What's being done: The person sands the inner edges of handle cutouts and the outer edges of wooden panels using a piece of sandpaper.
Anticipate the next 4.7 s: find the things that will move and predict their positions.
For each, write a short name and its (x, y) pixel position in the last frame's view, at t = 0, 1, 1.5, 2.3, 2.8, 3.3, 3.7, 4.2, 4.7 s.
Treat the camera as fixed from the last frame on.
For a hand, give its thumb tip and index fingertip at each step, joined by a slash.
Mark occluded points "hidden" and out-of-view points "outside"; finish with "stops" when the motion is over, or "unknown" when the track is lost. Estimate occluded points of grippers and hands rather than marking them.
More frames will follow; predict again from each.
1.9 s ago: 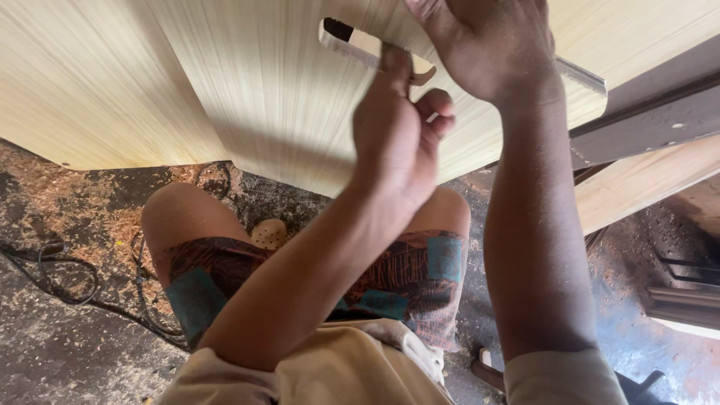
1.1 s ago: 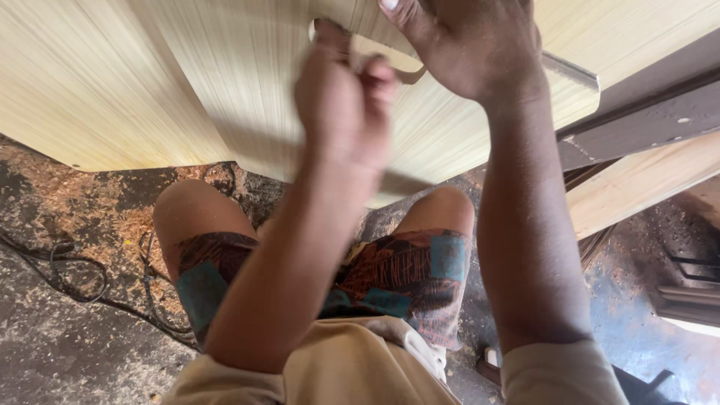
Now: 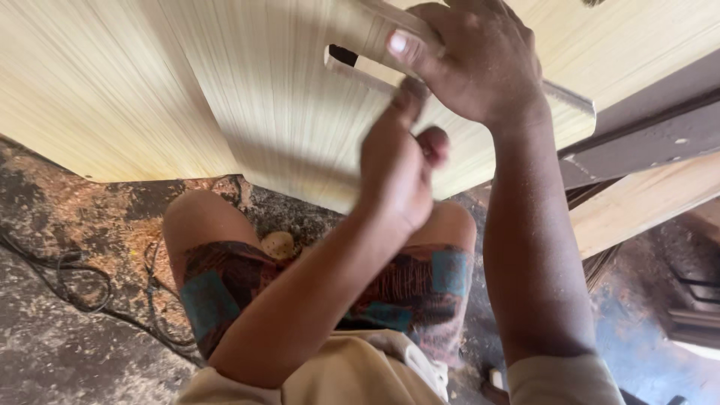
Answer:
pale wooden panel with handle slot: (354, 101) (368, 108) (371, 93) (364, 95) (364, 102) (310, 130) (297, 121) (133, 116) (77, 102)
folded reddish-brown sandpaper: (412, 92) (321, 51) (368, 64) (354, 64) (352, 75) outside outside hidden hidden
left hand: (406, 90)/(425, 77) (316, 72)/(337, 57) (363, 102)/(379, 45) (333, 90)/(352, 65) (314, 111)/(334, 93) outside outside outside outside
right hand: (404, 42)/(427, 30) (387, 26)/(416, 6) (400, 37)/(422, 22) (380, 43)/(425, 28) (371, 35)/(420, 26) (470, 90)/(495, 46) (504, 94)/(507, 78) (305, 77)/(304, 66) (219, 58)/(229, 45)

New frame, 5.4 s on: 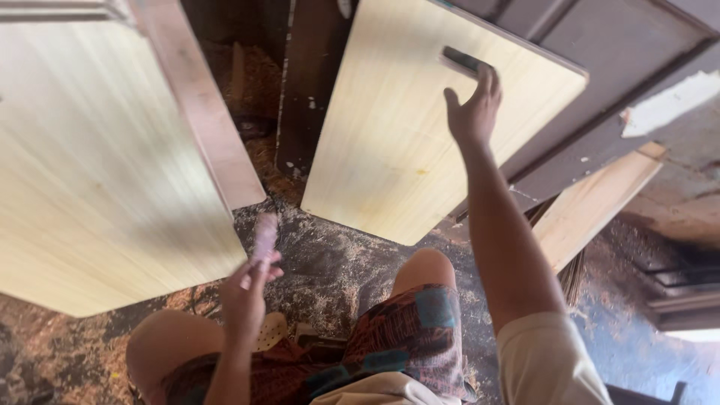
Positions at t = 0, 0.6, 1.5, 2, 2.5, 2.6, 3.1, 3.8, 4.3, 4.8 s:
pale wooden panel with handle slot: (422, 124) (383, 118) (358, 194) (364, 203) (354, 220) (360, 218) (344, 214) (337, 208) (341, 208) (345, 209)
folded reddish-brown sandpaper: (263, 242) (239, 268) (336, 239) (373, 194) (410, 215) (409, 210) (387, 196) (355, 192) (358, 200) (383, 190)
left hand: (262, 263)/(269, 257) (236, 287)/(240, 280) (305, 262)/(307, 258) (350, 193)/(342, 188) (339, 204)/(339, 177) (337, 203)/(338, 181) (333, 185)/(310, 176) (340, 172)/(308, 171) (339, 175)/(312, 176) (338, 180)/(314, 180)
right hand: (447, 92)/(483, 63) (423, 75)/(451, 45) (363, 166)/(399, 145) (387, 202)/(386, 187) (422, 221)/(423, 221) (419, 223)/(419, 225) (365, 212)/(363, 205) (371, 208)/(363, 189) (349, 210)/(347, 194) (379, 190)/(374, 191)

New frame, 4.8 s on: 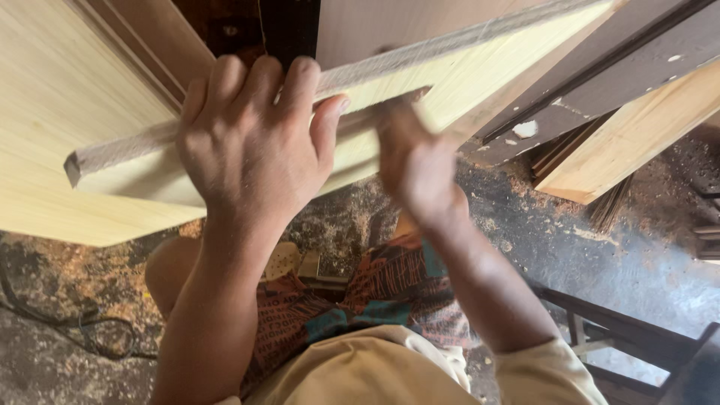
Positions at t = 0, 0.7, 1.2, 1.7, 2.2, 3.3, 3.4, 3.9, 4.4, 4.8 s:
pale wooden panel with handle slot: (349, 135) (342, 130) (340, 133) (336, 128) (345, 127) (341, 133) (349, 131) (354, 133) (361, 130) (355, 129)
folded reddish-brown sandpaper: (394, 110) (339, 121) (348, 117) (334, 115) (339, 119) (363, 105) (393, 94) (409, 96) (410, 93) (359, 128)
left hand: (326, 95)/(292, 94) (316, 87)/(281, 85) (311, 82)/(276, 85) (305, 74)/(268, 86) (311, 76)/(280, 79) (312, 80)/(282, 74) (317, 86)/(284, 79) (329, 90)/(289, 86) (330, 82)/(298, 70) (342, 87)/(306, 76)
right hand: (388, 110)/(383, 112) (354, 155)/(346, 131) (366, 132)/(350, 122) (368, 133)/(355, 106) (388, 97)/(373, 82) (382, 139)/(365, 120) (396, 103)/(386, 86) (402, 106)/(390, 104) (405, 113)/(389, 112) (369, 135)/(362, 131)

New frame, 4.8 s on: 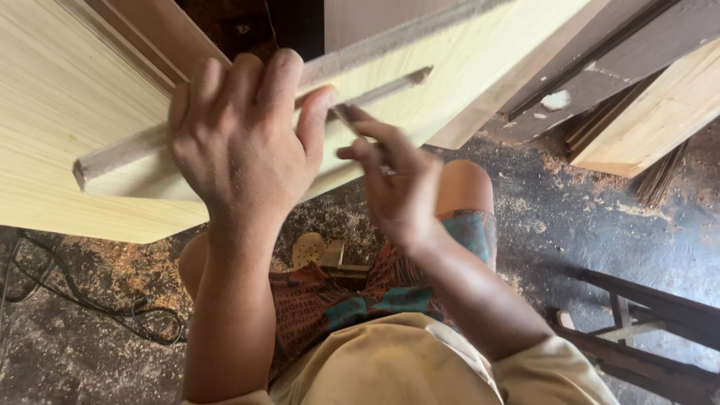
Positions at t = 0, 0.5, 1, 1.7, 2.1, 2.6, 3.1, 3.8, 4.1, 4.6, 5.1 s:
pale wooden panel with handle slot: (343, 124) (357, 115) (353, 114) (342, 109) (337, 111) (346, 107) (344, 114) (354, 120) (346, 127) (347, 125) (342, 116)
folded reddish-brown sandpaper: (351, 121) (341, 130) (318, 120) (324, 107) (327, 95) (317, 104) (334, 105) (339, 119) (335, 120) (340, 132) (341, 110)
left hand: (327, 80)/(287, 71) (316, 80)/(285, 71) (306, 73)/(273, 70) (303, 67)/(275, 55) (300, 65)/(275, 37) (298, 58)/(268, 54) (315, 75)/(278, 76) (309, 81)/(281, 82) (311, 78)/(281, 71) (317, 86)/(278, 74) (301, 66)/(263, 68)
right hand: (361, 129)/(354, 125) (335, 151)/(329, 105) (318, 134)/(305, 92) (312, 137)/(311, 99) (349, 115)/(328, 98) (356, 146)/(326, 101) (354, 124)/(345, 105) (332, 127)/(311, 96) (350, 117)/(337, 107) (362, 140)/(340, 125) (374, 90)/(358, 89)

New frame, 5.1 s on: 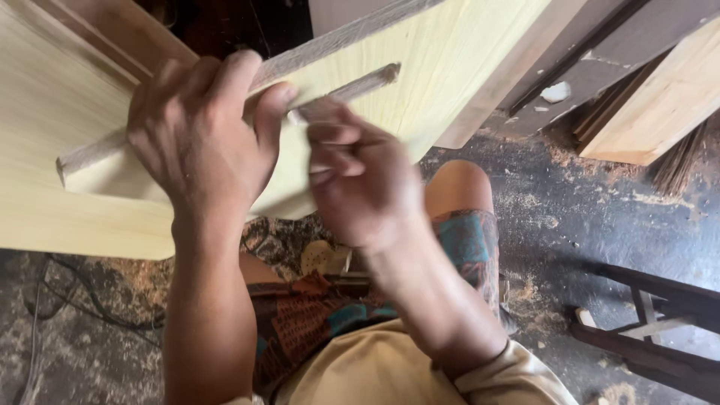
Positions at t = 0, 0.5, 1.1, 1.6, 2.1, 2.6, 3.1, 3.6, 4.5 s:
pale wooden panel with handle slot: (326, 118) (312, 128) (314, 126) (314, 130) stops
folded reddish-brown sandpaper: (324, 113) (344, 96) (340, 96) (338, 129) (335, 117) (358, 116) (344, 112) (330, 118) (379, 87)
left hand: (283, 72)/(247, 76) (278, 70)/(248, 68) (278, 72)/(256, 70) (292, 72)/(263, 72) (288, 72)/(256, 76) (287, 76)/(261, 61) (290, 73)/(259, 59) (288, 72)/(257, 62) (282, 79)/(251, 73)
right hand: (356, 91)/(337, 91) (381, 97)/(345, 66) (376, 79)/(349, 78) (380, 121)/(337, 116) (372, 98)/(338, 105) (401, 107)/(369, 102) (387, 101)/(353, 84) (356, 110)/(325, 79) (388, 95)/(364, 71)

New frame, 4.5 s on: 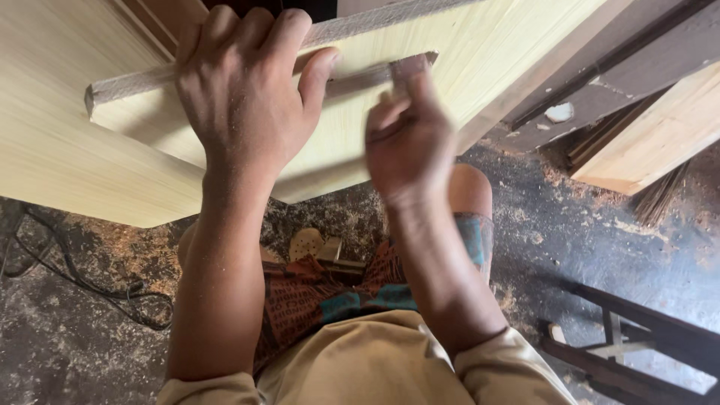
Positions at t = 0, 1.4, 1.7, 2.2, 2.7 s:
folded reddish-brown sandpaper: (409, 74) (336, 92) (347, 94) (347, 84) (337, 112)
left hand: (317, 55)/(288, 45) (320, 50)/(293, 47) (322, 50)/(287, 54) (306, 38)/(280, 46) (326, 44)/(295, 57)
right hand: (418, 83)/(396, 57) (373, 138)/(342, 107) (399, 118)/(371, 101) (388, 116)/(369, 87) (337, 127)/(332, 89)

